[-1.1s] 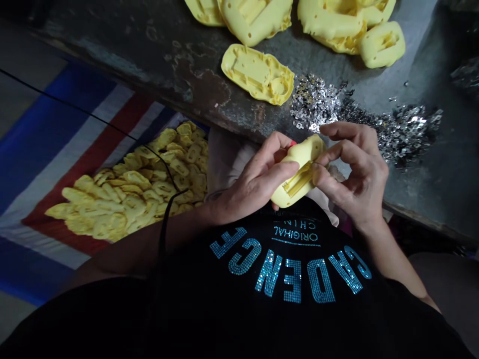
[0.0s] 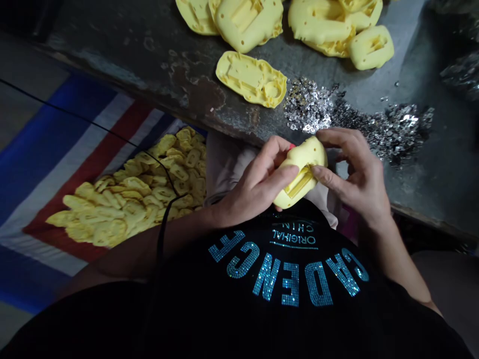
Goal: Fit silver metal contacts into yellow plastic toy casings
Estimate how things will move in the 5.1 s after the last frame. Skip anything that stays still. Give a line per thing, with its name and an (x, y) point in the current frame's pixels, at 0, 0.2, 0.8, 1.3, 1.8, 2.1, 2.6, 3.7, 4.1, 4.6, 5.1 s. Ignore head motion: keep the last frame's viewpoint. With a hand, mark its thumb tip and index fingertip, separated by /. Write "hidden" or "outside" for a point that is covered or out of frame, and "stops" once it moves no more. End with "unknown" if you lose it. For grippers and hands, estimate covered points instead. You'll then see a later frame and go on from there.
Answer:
yellow plastic toy casing: (301, 172) (309, 165) (342, 188) (335, 183) (344, 191) (344, 192) (315, 176) (288, 164) (289, 166) (293, 168) (297, 169)
left hand: (302, 168)/(296, 157) (315, 179)/(310, 161) (328, 219)/(350, 183) (329, 212)/(321, 189) (335, 226)/(336, 188) (331, 217)/(342, 187) (311, 204)/(311, 173) (285, 158)/(303, 122) (286, 162)/(302, 124) (290, 166)/(308, 126) (293, 157)/(315, 130)
right hand: (312, 172)/(315, 143) (309, 173)/(317, 136) (340, 198)/(380, 161) (335, 192)/(374, 159) (348, 211)/(388, 180) (357, 213)/(381, 175) (320, 181)/(340, 152) (350, 153)/(350, 153) (350, 152)/(350, 154) (358, 159)/(356, 162) (343, 167)/(343, 166)

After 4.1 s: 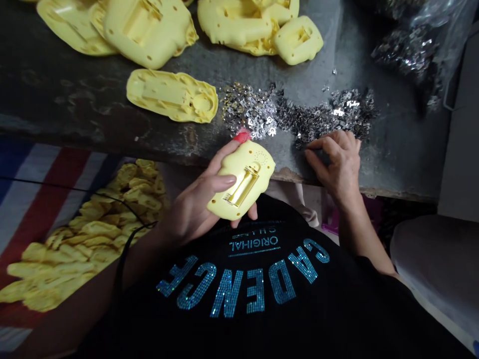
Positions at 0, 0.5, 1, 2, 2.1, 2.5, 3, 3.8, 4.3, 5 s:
yellow plastic toy casing: (242, 181) (245, 182) (250, 182) (256, 185) (256, 184) (256, 182) (265, 167) (279, 186) hidden hidden
yellow plastic toy casing: (172, 96) (172, 96) (172, 96) (172, 96) (172, 96) (172, 96) (172, 96) (172, 96) (184, 99) (244, 177)
small silver metal contact: hidden hidden (299, 163) (262, 175) (262, 174) (264, 173) hidden hidden hidden hidden
left hand: (234, 178)/(246, 133) (239, 182)/(251, 135) (240, 172)/(259, 137) (244, 170)/(262, 138) (244, 169)/(263, 138) (247, 172)/(263, 135) (270, 194)/(281, 139) (275, 214)/(266, 186) unknown
right hand: (306, 149)/(308, 149) (316, 154)/(316, 157) (300, 166)/(300, 165) (275, 183)/(261, 179) (277, 185)/(261, 177) (280, 181)/(276, 155) (271, 179)/(270, 138) (276, 194)/(297, 146) (209, 127)/(202, 76) (278, 200)/(269, 189)

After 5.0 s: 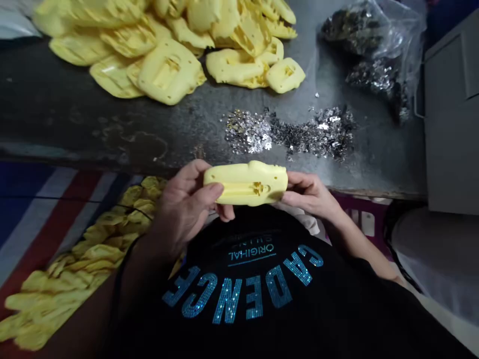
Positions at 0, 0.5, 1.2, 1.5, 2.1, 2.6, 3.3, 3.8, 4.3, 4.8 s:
yellow plastic toy casing: (245, 184) (265, 182) (252, 181) (232, 190) (250, 187) (247, 188) (252, 188) (245, 190) (241, 191) (240, 190)
silver metal spring contact plate: hidden hidden hidden hidden hidden hidden (306, 171) (277, 174) stops
left hand: (226, 189)/(217, 186) (250, 178)/(237, 180) (244, 198)/(239, 189) (224, 183)/(215, 178) (246, 184)/(235, 183) (244, 183)/(230, 185) (252, 182)/(235, 186) (248, 181)/(233, 189) (246, 184)/(233, 193) (242, 180)/(230, 187)
right hand: (275, 202)/(267, 194) (289, 187)/(286, 169) (266, 198)/(263, 180) (324, 164)/(321, 163) (320, 163)/(316, 162) (310, 166)/(309, 167) (310, 173)/(309, 173) (283, 181)/(277, 177) stops

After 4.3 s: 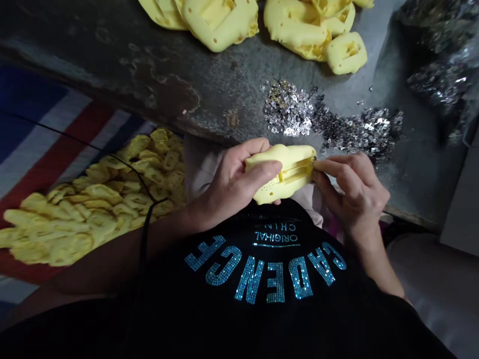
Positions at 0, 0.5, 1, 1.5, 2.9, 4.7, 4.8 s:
yellow plastic toy casing: (281, 174) (282, 171) (281, 173) (282, 174) (318, 217) (288, 170) (289, 167)
left hand: (284, 167)/(265, 172) (281, 161)/(262, 164) (281, 165)/(263, 169) (290, 173)/(266, 174) (302, 274)/(341, 192) (291, 159)/(288, 145) (294, 149)/(287, 130)
right hand: (318, 173)/(312, 169) (321, 173)/(316, 168) (324, 172)/(314, 165) (321, 169)/(321, 152) (335, 207)/(355, 180) (300, 188)/(302, 155) (308, 175)/(308, 148)

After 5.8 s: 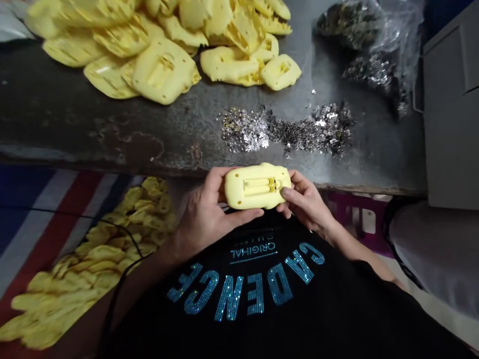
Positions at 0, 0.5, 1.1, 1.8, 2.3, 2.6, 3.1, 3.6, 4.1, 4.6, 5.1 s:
yellow plastic toy casing: (257, 186) (243, 176) (250, 181) (254, 191) (253, 189) (252, 188) (253, 188) (265, 193) (265, 191) (267, 191) (264, 186)
silver metal spring contact plate: (246, 186) (229, 175) hidden hidden hidden hidden hidden hidden hidden hidden hidden
small silver metal contact: hidden (288, 156) (282, 173) (275, 189) (274, 187) (271, 188) (273, 187) (277, 185) (281, 183) (281, 185) (277, 183)
right hand: (279, 187)/(280, 181) (293, 158)/(296, 159) (287, 178)/(283, 174) (282, 195)/(276, 193) (284, 192)/(272, 192) (283, 191)/(267, 189) (289, 193)/(271, 191) (280, 188)/(282, 191) (276, 188)/(289, 188) (279, 189)/(288, 187) (279, 186)/(285, 172)

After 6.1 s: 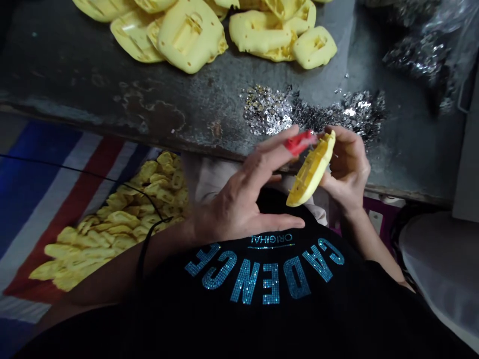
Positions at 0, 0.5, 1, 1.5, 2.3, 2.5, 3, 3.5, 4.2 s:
yellow plastic toy casing: (311, 170) (323, 190) (313, 183) (238, 164) (249, 157) (256, 159) (261, 163) (264, 166) (280, 176)
small silver metal contact: hidden hidden hidden (252, 158) (265, 152) (272, 155) (276, 159) (280, 162) (295, 171)
small silver metal contact: hidden hidden hidden hidden hidden (311, 155) (312, 158) (312, 160) (318, 167)
left hand: (299, 223)/(312, 148) (307, 241)/(326, 173) (297, 237)/(308, 174) (217, 188)/(231, 134) (233, 175)/(242, 126) (238, 176)/(249, 128) (241, 176)/(257, 133) (246, 181)/(261, 135) (261, 198)/(277, 147)
right hand: (311, 164)/(325, 131) (333, 199)/(354, 148) unknown

